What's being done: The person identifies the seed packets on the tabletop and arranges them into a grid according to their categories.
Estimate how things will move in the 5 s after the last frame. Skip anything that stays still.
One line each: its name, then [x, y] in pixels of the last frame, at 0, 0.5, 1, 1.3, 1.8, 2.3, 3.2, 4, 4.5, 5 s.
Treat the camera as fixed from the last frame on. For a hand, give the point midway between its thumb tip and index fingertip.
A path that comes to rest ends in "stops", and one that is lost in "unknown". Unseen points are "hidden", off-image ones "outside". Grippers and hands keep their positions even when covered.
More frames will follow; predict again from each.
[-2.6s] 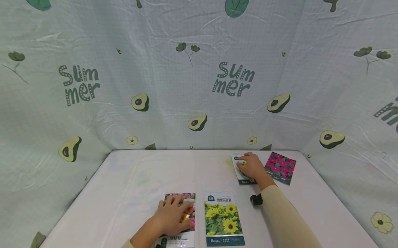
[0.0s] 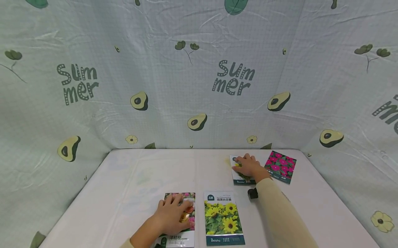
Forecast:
small white seed packet with yellow dandelions: [243, 169] [241, 169] [239, 170] [237, 170] [235, 170] [233, 170] [230, 170] [226, 170] [223, 170] [221, 170]
right hand: [231, 164] [229, 164] [227, 164] [226, 164] [224, 164] [222, 164] [219, 164] [215, 164] [212, 164] [209, 164]

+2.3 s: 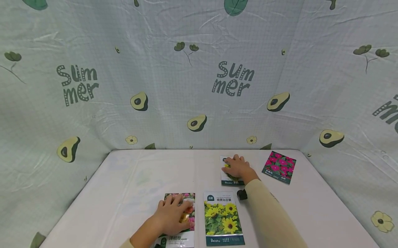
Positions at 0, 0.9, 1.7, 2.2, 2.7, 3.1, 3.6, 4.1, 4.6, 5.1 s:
small white seed packet with yellow dandelions: [233, 170] [230, 170] [226, 170] [223, 170] [221, 171] [218, 171] [215, 171] [213, 171] [210, 171] [208, 171]
right hand: [221, 164] [218, 164] [214, 164] [212, 165] [209, 165] [206, 165] [203, 165] [201, 166] [199, 166] [197, 166]

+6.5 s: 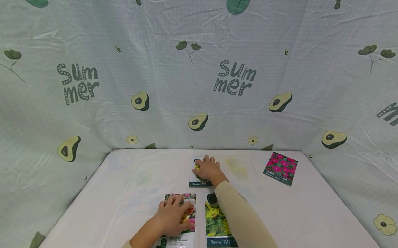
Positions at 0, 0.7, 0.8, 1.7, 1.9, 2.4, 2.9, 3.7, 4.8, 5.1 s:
small white seed packet with yellow dandelions: [203, 172] [201, 171] [200, 171] [197, 171] [196, 171] [193, 171] [191, 170] [189, 170] [185, 171] [185, 171]
right hand: [192, 166] [189, 166] [188, 166] [185, 166] [184, 166] [182, 166] [180, 166] [178, 166] [174, 166] [174, 166]

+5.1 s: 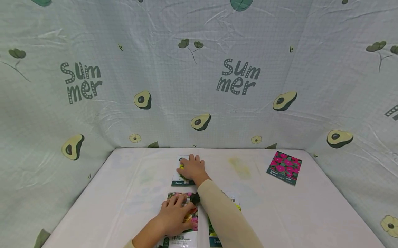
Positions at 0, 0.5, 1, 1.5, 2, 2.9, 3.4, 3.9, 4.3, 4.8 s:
right hand: [176, 166] [175, 166] [175, 165] [176, 165] [179, 161] [200, 158] [217, 160] [240, 161] [255, 162] [267, 161]

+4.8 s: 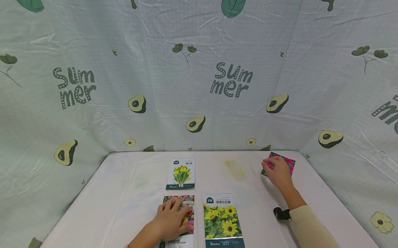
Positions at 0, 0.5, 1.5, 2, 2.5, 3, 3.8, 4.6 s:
right hand: [261, 162] [267, 162] [271, 164] [270, 164] [269, 164] stops

